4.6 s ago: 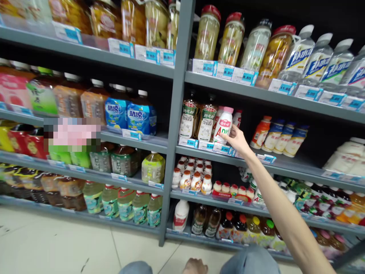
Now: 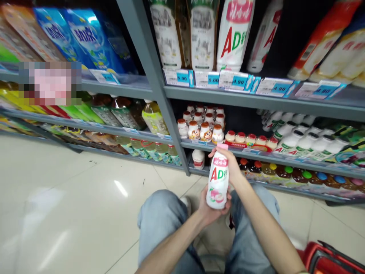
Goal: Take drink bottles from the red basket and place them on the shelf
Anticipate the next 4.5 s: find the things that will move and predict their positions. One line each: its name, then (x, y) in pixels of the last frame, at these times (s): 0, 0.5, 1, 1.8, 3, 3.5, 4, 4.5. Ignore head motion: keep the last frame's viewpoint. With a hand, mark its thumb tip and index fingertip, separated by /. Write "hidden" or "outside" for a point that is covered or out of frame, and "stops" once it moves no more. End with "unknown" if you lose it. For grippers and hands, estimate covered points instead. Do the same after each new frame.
left hand: (212, 182)/(227, 190) (221, 185)/(233, 190) stops
right hand: (216, 149)/(213, 153) (218, 154)/(220, 156) (213, 156)/(215, 157) (214, 155)/(216, 157) (223, 152)/(223, 150) (214, 155)/(219, 156) stops

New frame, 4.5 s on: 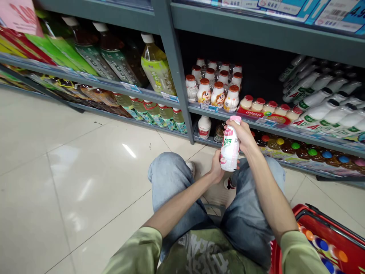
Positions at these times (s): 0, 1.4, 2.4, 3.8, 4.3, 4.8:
white AD drink bottle with pink cap: (230, 145) (235, 143) (237, 139) (235, 149) (224, 142) (308, 130)
left hand: (225, 150)/(238, 152) (234, 161)/(243, 156) (233, 156)/(234, 146) (229, 149)/(238, 156) (220, 141)/(224, 152) (220, 137)/(221, 138)
right hand: (226, 122)/(228, 123) (237, 116)/(234, 115) (241, 115)/(244, 112) (236, 117)/(239, 115) (221, 133)/(225, 126) (269, 133)/(280, 118)

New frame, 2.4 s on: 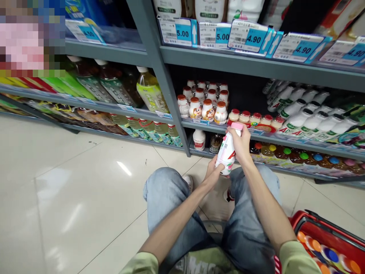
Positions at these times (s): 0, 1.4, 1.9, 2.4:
white AD drink bottle with pink cap: (228, 150) (228, 160) (217, 154) (282, 140)
left hand: (226, 167)/(227, 157) (223, 160)/(232, 166) (213, 153)/(218, 164) (212, 150)/(214, 151)
right hand: (229, 128)/(232, 124) (224, 131)/(228, 127) (212, 146)/(216, 139) (250, 145)/(258, 131)

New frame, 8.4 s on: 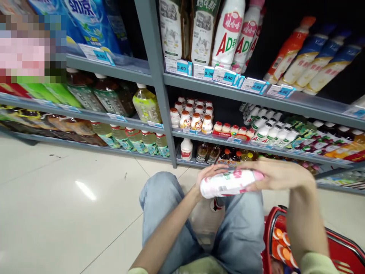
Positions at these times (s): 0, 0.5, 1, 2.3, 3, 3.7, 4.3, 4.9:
white AD drink bottle with pink cap: (230, 183) (202, 160) (209, 153) (213, 162) stops
left hand: (213, 161)/(223, 166) (192, 166)/(200, 169) unknown
right hand: (251, 189)/(242, 172) (201, 135)/(202, 140) (209, 131)/(209, 136) (206, 135)/(209, 139) (205, 136)/(208, 140) stops

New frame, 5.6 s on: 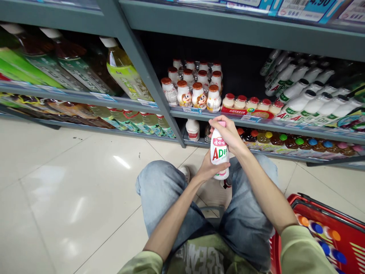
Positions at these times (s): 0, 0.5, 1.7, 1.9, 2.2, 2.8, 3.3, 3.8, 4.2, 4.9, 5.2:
white AD drink bottle with pink cap: (220, 151) (216, 156) (218, 156) (217, 149) (219, 153) (218, 158) (227, 145) (215, 147) (223, 145) hidden hidden
left hand: (231, 164)/(224, 152) (219, 167)/(228, 163) (223, 168)/(228, 162) (226, 161)/(218, 151) (226, 159)/(219, 149) (224, 157)/(222, 147) (224, 162)/(216, 141) (195, 148)/(211, 154) (203, 153)/(212, 149) (222, 159)/(228, 150) (225, 176)/(227, 168)
right hand: (207, 119)/(213, 123) (208, 120)/(210, 122) (209, 119)/(212, 122) (205, 122)/(211, 122) (209, 126)/(213, 121) (209, 128)/(212, 126) (247, 108)/(253, 114) (210, 155)/(217, 139) (215, 156)/(225, 140) unknown

